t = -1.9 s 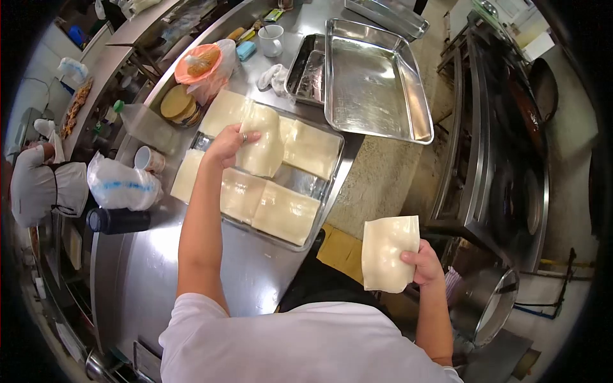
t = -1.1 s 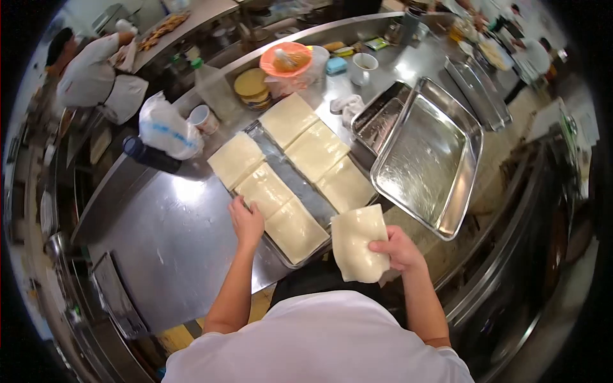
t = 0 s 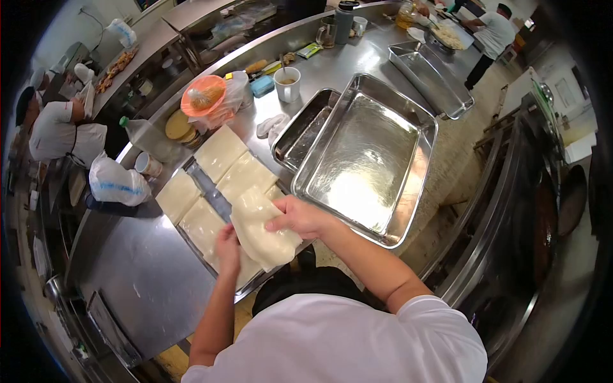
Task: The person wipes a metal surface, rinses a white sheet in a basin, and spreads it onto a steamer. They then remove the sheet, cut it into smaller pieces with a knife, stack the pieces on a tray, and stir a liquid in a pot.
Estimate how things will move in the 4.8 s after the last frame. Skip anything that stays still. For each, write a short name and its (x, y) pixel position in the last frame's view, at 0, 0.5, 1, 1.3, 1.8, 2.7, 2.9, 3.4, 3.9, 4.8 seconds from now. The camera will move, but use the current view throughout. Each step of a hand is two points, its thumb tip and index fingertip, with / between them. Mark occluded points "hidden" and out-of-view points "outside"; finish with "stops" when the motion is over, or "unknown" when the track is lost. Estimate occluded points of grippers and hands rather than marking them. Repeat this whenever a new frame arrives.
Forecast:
folded rice noodle sheet: (262, 228) (276, 194) (287, 191) (265, 224) (197, 230) stops
metal tray of folded noodle sheets: (220, 204) (227, 208) (226, 209) (225, 210) (225, 210) (225, 210) (225, 210) (230, 208) (233, 208) (237, 177)
left hand: (236, 228)/(236, 223) (289, 193)/(306, 182) (294, 186)/(312, 177) (231, 207)/(255, 205) (184, 238)/(187, 235) (185, 239)/(182, 237) (190, 260)/(185, 257) (206, 272)/(200, 264) (214, 283)/(207, 277) (190, 378)/(188, 374)
right hand: (267, 228)/(255, 218) (281, 195)/(269, 183) (296, 189)/(285, 180) (268, 218)/(259, 213) (190, 219)/(189, 215) (208, 202)/(208, 188) (252, 186)/(253, 173) (303, 211)/(301, 205) (295, 216)/(291, 200) (157, 344)/(157, 340)

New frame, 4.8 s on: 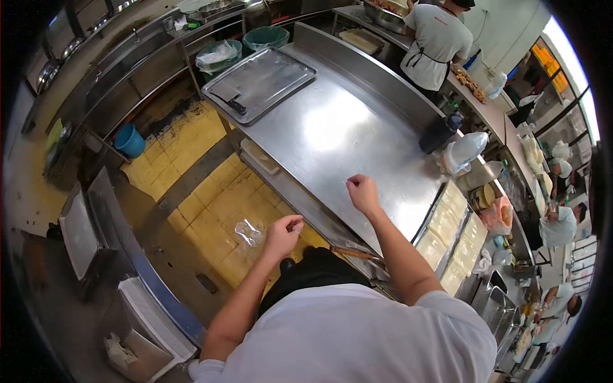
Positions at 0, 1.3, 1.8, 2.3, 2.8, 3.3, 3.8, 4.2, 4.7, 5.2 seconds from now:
square steel steamer lid: (142, 345) (142, 345) (142, 345) (142, 345) (142, 345) (142, 345) (142, 345) (137, 345) (123, 347) outside
off-white rag: (119, 350) (119, 350) (119, 350) (119, 350) (119, 350) (119, 350) (119, 350) (120, 353) (111, 358) outside
left hand: (301, 225)/(300, 219) (234, 131)/(236, 130) (149, 166)/(151, 163) (99, 217)/(100, 218) (94, 242)/(96, 244) (115, 256)/(113, 262) (175, 317)/(176, 324) (184, 332)/(187, 338) (182, 344)/(184, 350) (261, 378)/outside
right hand: (349, 183)/(349, 182) (261, 114)/(261, 118) (160, 93)/(163, 87) (104, 202)/(105, 202) (90, 231)/(92, 229) (97, 242)/(95, 240) (123, 322)/(119, 327) (115, 358)/(111, 349) (106, 359)/(102, 353) outside

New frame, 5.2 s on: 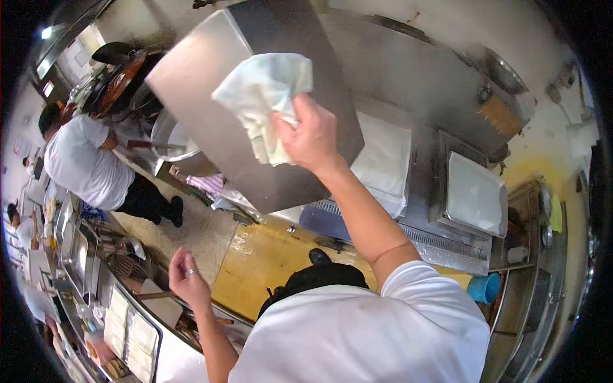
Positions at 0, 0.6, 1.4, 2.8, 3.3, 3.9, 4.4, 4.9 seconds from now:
square steel steamer lid: (257, 101) (108, 303) (194, 380) (158, 363) stops
off-white rag: (264, 101) (112, 311) outside outside stops
long-handled metal ladle: (156, 146) hidden hidden (144, 141) (186, 119) (225, 130) (226, 127) (222, 137)
left hand: (187, 256)/(182, 249) (168, 382)/(161, 380) outside (170, 268)/(168, 264) (163, 201)/(162, 197) (175, 156)/(174, 153) stops
right hand: (275, 116)/(294, 113) (124, 323)/(117, 316) outside (126, 155)/(116, 138) (145, 107)/(146, 104) (196, 123)/(197, 122) (214, 135)/(218, 135) (207, 130)/(209, 130)

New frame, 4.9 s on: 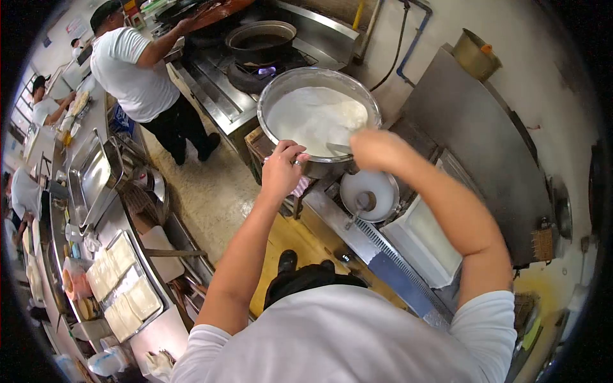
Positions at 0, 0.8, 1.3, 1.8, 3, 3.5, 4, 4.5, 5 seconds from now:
long-handled metal ladle: (342, 148) (340, 148) (362, 141) (344, 136) (344, 149) (362, 139) (349, 135) (333, 142) (347, 149)
right hand: (368, 159)/(365, 157) (365, 163)/(364, 160) (393, 151)/(390, 147) (364, 157)/(363, 157) (374, 162)/(374, 159) (390, 150)/(390, 150) (370, 159)/(370, 160) (354, 163)/(354, 161) (375, 152)/(378, 151)

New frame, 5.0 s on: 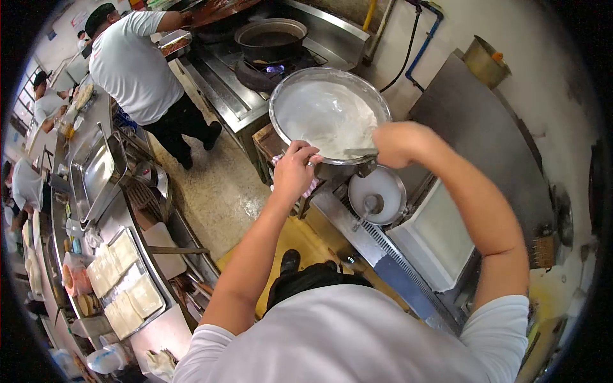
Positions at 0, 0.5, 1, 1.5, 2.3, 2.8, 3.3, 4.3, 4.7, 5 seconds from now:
long-handled metal ladle: (362, 152) (372, 141) (354, 137) (354, 153) (362, 144) (365, 147) (365, 140) stops
white steaming cloth with rice sheet: (437, 233) (437, 233) (437, 233) (437, 233) (437, 233) (437, 233) (437, 233) (437, 233) (446, 226) (447, 225)
left hand: (320, 157)/(316, 151) (319, 157)/(315, 151) (320, 158)/(315, 153) (319, 157)/(315, 152) (319, 157)/(316, 153) (320, 158)/(316, 153) (359, 211)/(359, 198) (445, 218)/(444, 210) (444, 164)/(440, 158) (450, 164)/(445, 162)
right hand: (391, 156)/(393, 155) (399, 158)/(398, 158) (376, 161)/(378, 163) (370, 159)/(380, 164) (377, 195)/(374, 197) (375, 196)/(384, 180) (407, 228)/(422, 206) (489, 278)/(487, 282) (487, 224)/(489, 223) (483, 224)/(484, 224)

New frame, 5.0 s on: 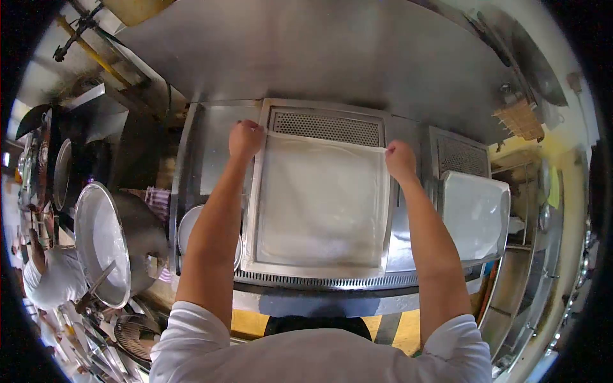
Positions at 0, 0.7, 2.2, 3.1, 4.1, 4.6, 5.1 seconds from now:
white steaming cloth with rice sheet: (320, 203) (320, 294) outside outside outside outside outside
left hand: (260, 127)/(255, 128) (172, 294)/(173, 296) unknown
right hand: (387, 151)/(389, 148) (447, 272)/(453, 273) unknown

